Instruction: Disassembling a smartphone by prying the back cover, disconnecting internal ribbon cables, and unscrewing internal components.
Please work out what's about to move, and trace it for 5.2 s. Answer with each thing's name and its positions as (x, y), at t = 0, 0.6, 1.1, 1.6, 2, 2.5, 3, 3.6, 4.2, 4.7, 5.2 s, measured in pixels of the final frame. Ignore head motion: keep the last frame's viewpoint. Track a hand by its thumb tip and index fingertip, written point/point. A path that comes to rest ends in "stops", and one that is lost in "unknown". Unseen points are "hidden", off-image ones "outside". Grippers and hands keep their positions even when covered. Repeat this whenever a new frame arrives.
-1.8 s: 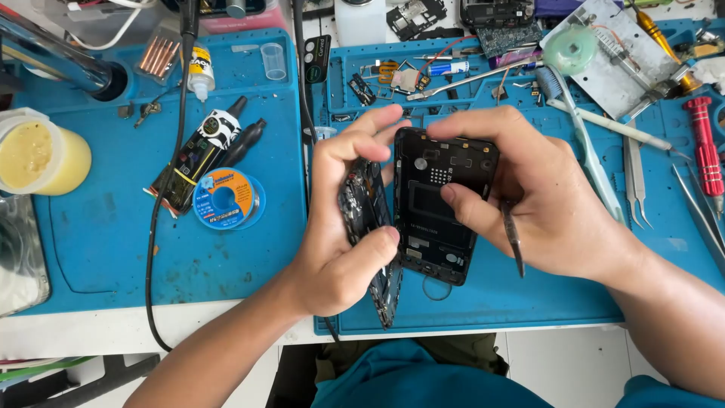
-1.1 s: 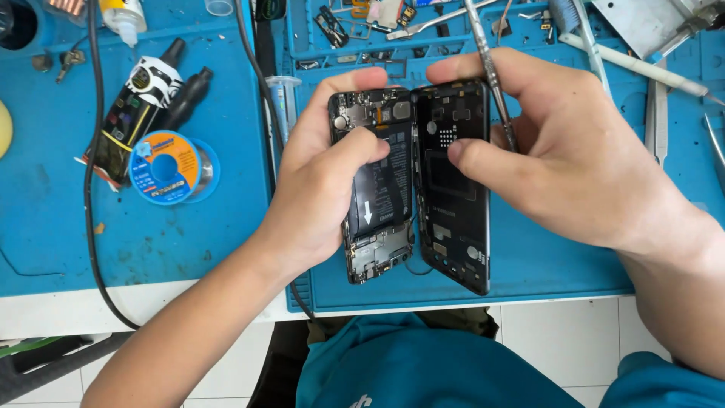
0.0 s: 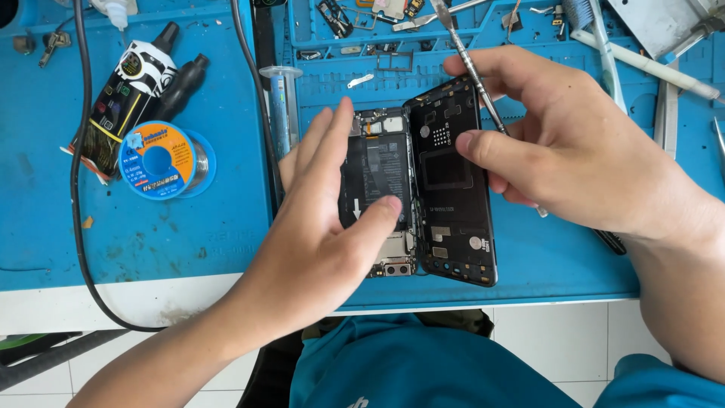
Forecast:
opened smartphone body with exposed battery: (379, 193) (378, 200) (370, 202) (375, 204) (376, 202) (378, 203) (376, 203) (368, 204) (369, 201) (368, 224) (371, 223)
black phone back cover: (451, 181) (459, 190) (452, 192) (457, 195) (460, 195) (462, 194) (460, 193) (458, 195) (456, 195) (458, 224) (454, 218)
thin metal pry tool: (485, 96) (484, 92) (478, 90) (483, 94) (483, 95) (484, 101) (482, 102) (479, 104) (470, 115) (479, 134) (473, 124)
left hand: (391, 200)/(346, 99) (407, 182)/(418, 93) (364, 134)/(410, 70) (353, 131)/(366, 138) (382, 127)/(367, 135) (387, 122)/(372, 136) (394, 144)/(378, 131) (341, 112)/(337, 121) (330, 128)/(360, 131) (366, 151)/(371, 145) (388, 177)/(399, 177)
right hand: (463, 136)/(441, 69) (475, 119)/(466, 92) (473, 109)/(470, 103) (481, 112)/(474, 107) (493, 110)/(473, 110) (494, 110)/(470, 102) (490, 109)/(470, 106) (489, 113)/(468, 111) (473, 132)/(474, 103) (474, 163)/(488, 141) (473, 138)/(484, 134)

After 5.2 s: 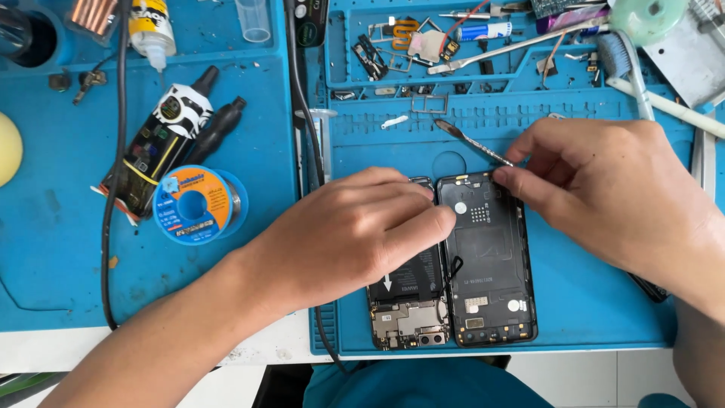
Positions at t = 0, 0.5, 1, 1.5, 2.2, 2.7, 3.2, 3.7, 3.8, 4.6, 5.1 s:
opened smartphone body with exposed battery: (406, 266) (402, 265) (397, 262) (396, 262) (392, 260) (395, 258) (398, 258) (398, 257) (398, 257) (399, 247) (408, 255)
black phone back cover: (486, 258) (476, 252) (476, 252) (476, 252) (476, 252) (476, 252) (476, 252) (478, 253) (485, 257) (521, 268) (505, 261)
thin metal pry tool: (504, 162) (615, 250) (584, 357) (574, 370) (547, 386) (540, 387) (524, 349) (489, 369) (509, 380) (601, 385) (537, 398)
left hand: (422, 219)/(439, 223) (420, 214)/(427, 235) (416, 214)/(425, 230) (391, 204)/(421, 228) (417, 211)/(419, 231) (411, 211)/(423, 226) (416, 211)/(410, 233) (424, 229)/(421, 242) (425, 233)/(423, 244) (470, 282)/(537, 296) (462, 280)/(497, 261)
right hand: (505, 176)/(515, 172) (590, 253)/(592, 248) (587, 360)/(621, 356) (577, 372)/(605, 369) (544, 390)/(581, 389) (541, 404)/(569, 394) (470, 356)/(512, 331) (499, 345)/(483, 341) (521, 345)/(496, 349) (560, 364)/(551, 364) (525, 361)/(521, 353)

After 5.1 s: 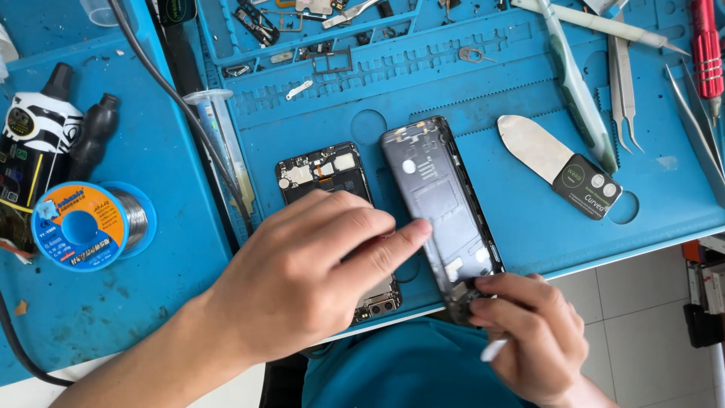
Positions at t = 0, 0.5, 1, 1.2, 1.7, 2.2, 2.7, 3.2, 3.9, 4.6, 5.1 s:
black phone back cover: (443, 219) (427, 214) (428, 212) (432, 213) (439, 218) (439, 220) (436, 222) (436, 223) (435, 224) (460, 206) (492, 172)
thin metal pry tool: (498, 346) (470, 332) (474, 329) (476, 335) (472, 356) (477, 361) (491, 362) (491, 361) (493, 363) (515, 325) (542, 303)
left hand: (396, 249)/(424, 222) (387, 252)/(416, 222) (361, 239)/(400, 236) (368, 239)/(402, 238) (389, 245)/(408, 238) (380, 249)/(407, 249) (372, 261)/(402, 257) (370, 260)/(386, 270) (361, 263)/(396, 268) (347, 231)/(384, 212) (321, 219)/(351, 207)
right hand: (482, 313)/(479, 306) (474, 314)/(453, 305) (467, 309)/(449, 301) (467, 308)/(450, 302) (459, 312)/(453, 307) (470, 309)/(457, 307) (475, 315)/(465, 309) (477, 312)/(465, 308) (480, 314)/(464, 311) (500, 289)/(498, 285) (526, 282)/(543, 258)

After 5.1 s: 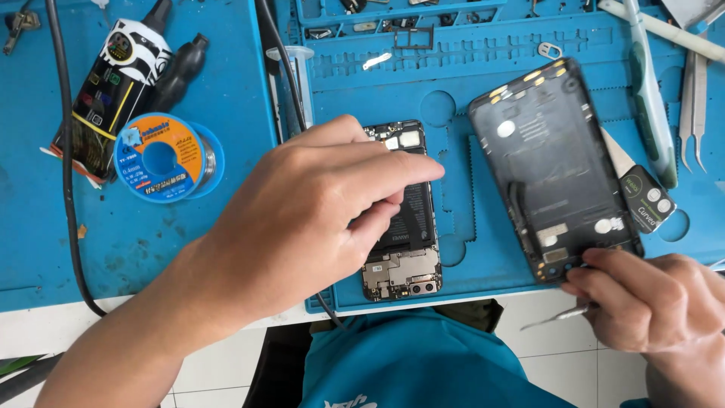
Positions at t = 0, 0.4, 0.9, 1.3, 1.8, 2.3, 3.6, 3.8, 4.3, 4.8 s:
black phone back cover: (553, 172) (588, 116) (572, 113) stops
thin metal pry tool: (580, 309) (616, 243) (603, 234) (557, 313) (506, 301) (544, 285) (666, 122) (680, 104) (700, 162) (700, 162)
left hand: (394, 189)/(433, 179) (423, 272)/(473, 248) (403, 266)/(437, 268) (428, 266)/(448, 218) (425, 263)/(453, 211) (401, 191)/(421, 137) (373, 155)/(387, 73) (373, 157)/(386, 72) (382, 154)/(399, 89) (377, 143)/(392, 83)
right hand: (565, 286)/(587, 265) (616, 205)/(621, 204) (588, 240)/(596, 207) (473, 340)/(469, 296) (412, 340)/(425, 283) (485, 323)/(482, 258) unknown

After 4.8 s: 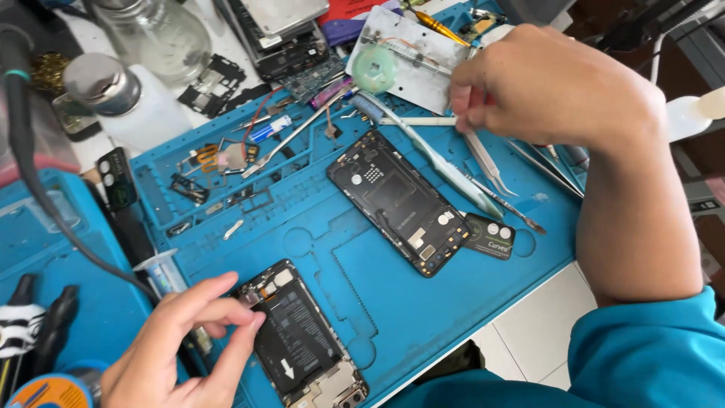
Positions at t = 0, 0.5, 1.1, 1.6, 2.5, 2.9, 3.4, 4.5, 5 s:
grey precision screwdriver: (578, 155) (578, 155) (578, 155) (578, 155) (507, 101) (230, 234) (295, 269) (320, 295) (336, 297)
left hand: (246, 310)/(233, 266) (245, 317)/(217, 257) (251, 318)/(217, 258) (244, 314)/(195, 269) (241, 316)/(210, 275) (263, 335)/(235, 287) (261, 334)/(219, 286) (266, 332)/(222, 282) (266, 329)/(217, 279)
right hand: (464, 121)/(464, 115) (445, 179)/(457, 158) (503, 20)/(504, 20) unknown

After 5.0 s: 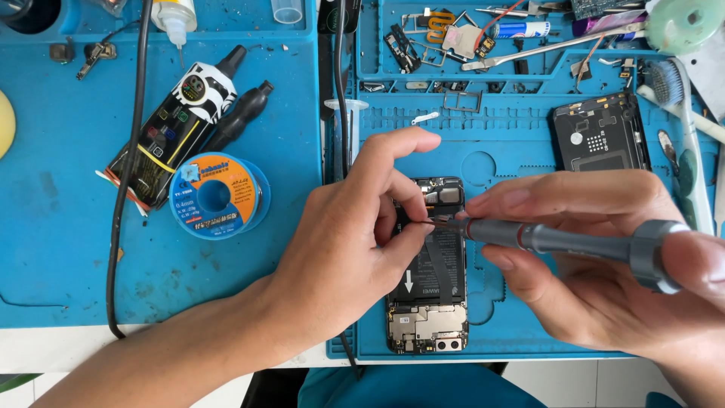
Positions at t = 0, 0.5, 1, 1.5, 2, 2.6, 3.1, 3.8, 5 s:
grey precision screwdriver: (555, 240) (519, 165) (503, 158) (503, 161) (518, 158) (512, 156) (517, 157) (508, 163) (486, 172)
left hand: (425, 229)/(433, 149) (409, 212)/(430, 129) (422, 218)/(432, 130) (422, 218)/(430, 129) (420, 216)/(432, 129) (415, 226)/(443, 137) (415, 232)/(447, 139) (412, 233)/(444, 134) (409, 214)/(434, 129)
right hand: (496, 256)/(498, 203) (498, 204)/(612, 131) (492, 196)/(580, 126) (510, 203)/(575, 127) (498, 187)/(598, 120) (493, 191)/(592, 121) (496, 193)/(590, 129) (491, 216)/(573, 134) (499, 184)/(533, 140)

